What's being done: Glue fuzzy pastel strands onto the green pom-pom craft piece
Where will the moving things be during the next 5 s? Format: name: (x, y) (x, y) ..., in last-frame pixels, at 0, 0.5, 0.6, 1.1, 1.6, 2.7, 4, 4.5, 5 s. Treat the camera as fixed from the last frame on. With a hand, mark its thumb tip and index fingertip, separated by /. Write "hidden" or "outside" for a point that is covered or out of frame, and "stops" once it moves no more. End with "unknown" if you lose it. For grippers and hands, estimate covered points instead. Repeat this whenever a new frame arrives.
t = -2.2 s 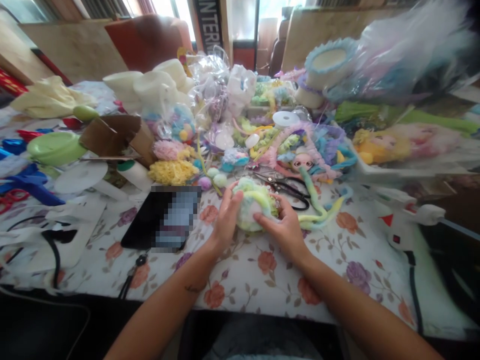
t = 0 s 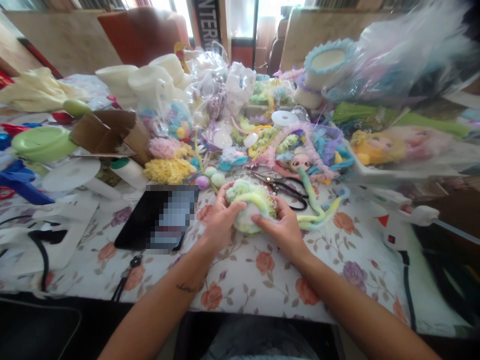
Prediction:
left hand: (248, 200)/(234, 180) (252, 200)/(239, 179) (251, 200)/(239, 178) (249, 200)/(236, 178) (250, 196)/(242, 180) (247, 191)/(243, 180) (248, 190)/(252, 185) (260, 199)/(250, 182) (242, 187)/(245, 188)
right hand: (250, 214)/(260, 199) (250, 214)/(261, 197) (251, 214)/(261, 197) (249, 216)/(260, 198) (250, 215)/(261, 200) (252, 215)/(263, 197) (263, 203)/(266, 194) (258, 207)/(263, 196) (291, 190)/(293, 193)

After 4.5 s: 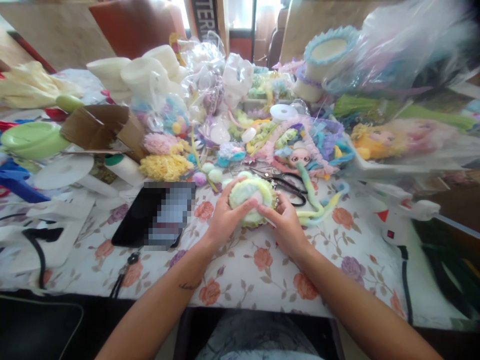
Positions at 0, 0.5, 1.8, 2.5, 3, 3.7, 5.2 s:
green pom-pom doll craft piece: (252, 199) (250, 202) (264, 196) (263, 192) (267, 193) (264, 194) (261, 195)
left hand: (257, 195)/(248, 178) (239, 183)/(243, 184) (256, 198)/(244, 171) (264, 200)/(258, 189) (254, 201)/(258, 183) (254, 202)/(260, 184) (258, 197)/(258, 186)
right hand: (255, 203)/(261, 192) (289, 185)/(292, 189) (269, 199)/(278, 184) (267, 201)/(285, 182) (272, 201)/(289, 182) (269, 201)/(286, 184) (267, 201)/(284, 184)

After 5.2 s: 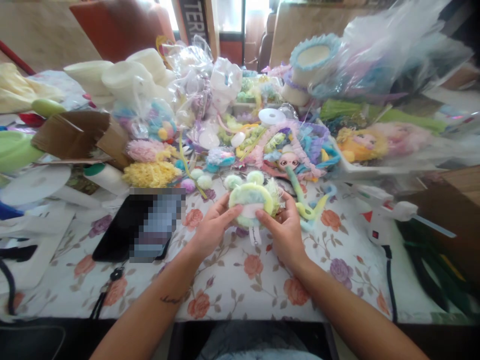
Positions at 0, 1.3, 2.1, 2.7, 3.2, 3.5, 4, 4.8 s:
green pom-pom doll craft piece: (251, 201) (221, 190) (216, 188) (224, 192) (237, 194) (256, 214) (242, 199) (251, 200)
fuzzy pastel strand: (309, 215) (304, 219) (326, 233) (296, 242) (303, 243) (305, 241) (323, 240) (327, 242)
left hand: (247, 204)/(248, 192) (217, 189)/(217, 176) (211, 186)/(210, 173) (219, 189)/(217, 176) (227, 194)/(234, 183) (249, 212)/(256, 205) (241, 204)/(242, 186) (244, 205)/(245, 183)
right hand: (256, 208)/(274, 189) (304, 176)/(310, 188) (243, 235)/(250, 247) (292, 231)/(288, 223) (313, 236)/(301, 234) (320, 233)/(307, 237) (327, 233)/(321, 228) (285, 206)/(280, 207)

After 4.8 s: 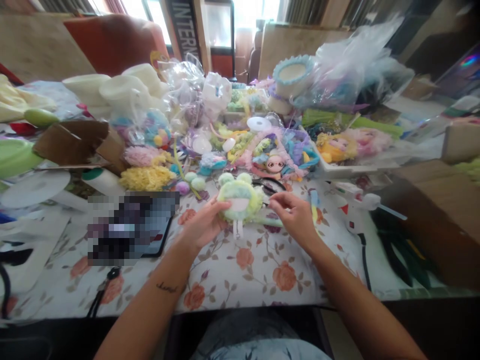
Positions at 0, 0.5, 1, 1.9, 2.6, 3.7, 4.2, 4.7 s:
green pom-pom doll craft piece: (240, 198) (247, 205) (241, 204) (240, 204) (232, 197) (227, 192) (227, 196) (227, 199)
white hot glue gun: (354, 200) (354, 200) (354, 200) (354, 200) (354, 200) (262, 213) (275, 211) (273, 212)
left hand: (233, 202)/(235, 183) (244, 221)/(242, 191) (232, 214)/(237, 201) (237, 207)/(235, 204) (228, 199)/(226, 182) (222, 203)/(217, 179) (225, 199)/(220, 182) (213, 187)/(219, 187)
right hand: (270, 202)/(266, 204) (252, 214)/(262, 187) (231, 238)/(224, 212) (226, 242)/(220, 216) (357, 220)/(355, 216) (248, 231)/(244, 230) (259, 227)/(253, 239) (258, 226)/(254, 237)

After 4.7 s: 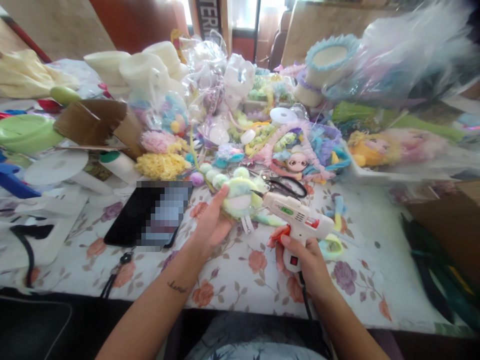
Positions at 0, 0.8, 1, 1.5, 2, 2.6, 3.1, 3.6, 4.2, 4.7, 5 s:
white hot glue gun: (299, 219) (299, 218) (291, 220) (290, 221) (282, 222) (282, 222) stops
right hand: (278, 231)/(272, 242) (278, 232)/(266, 232) (272, 234)/(263, 236) (272, 233)/(265, 240) (265, 236)/(268, 249) (267, 236)/(269, 251) (267, 236)/(272, 252) (267, 236)/(268, 250) (268, 234)/(270, 251) stops

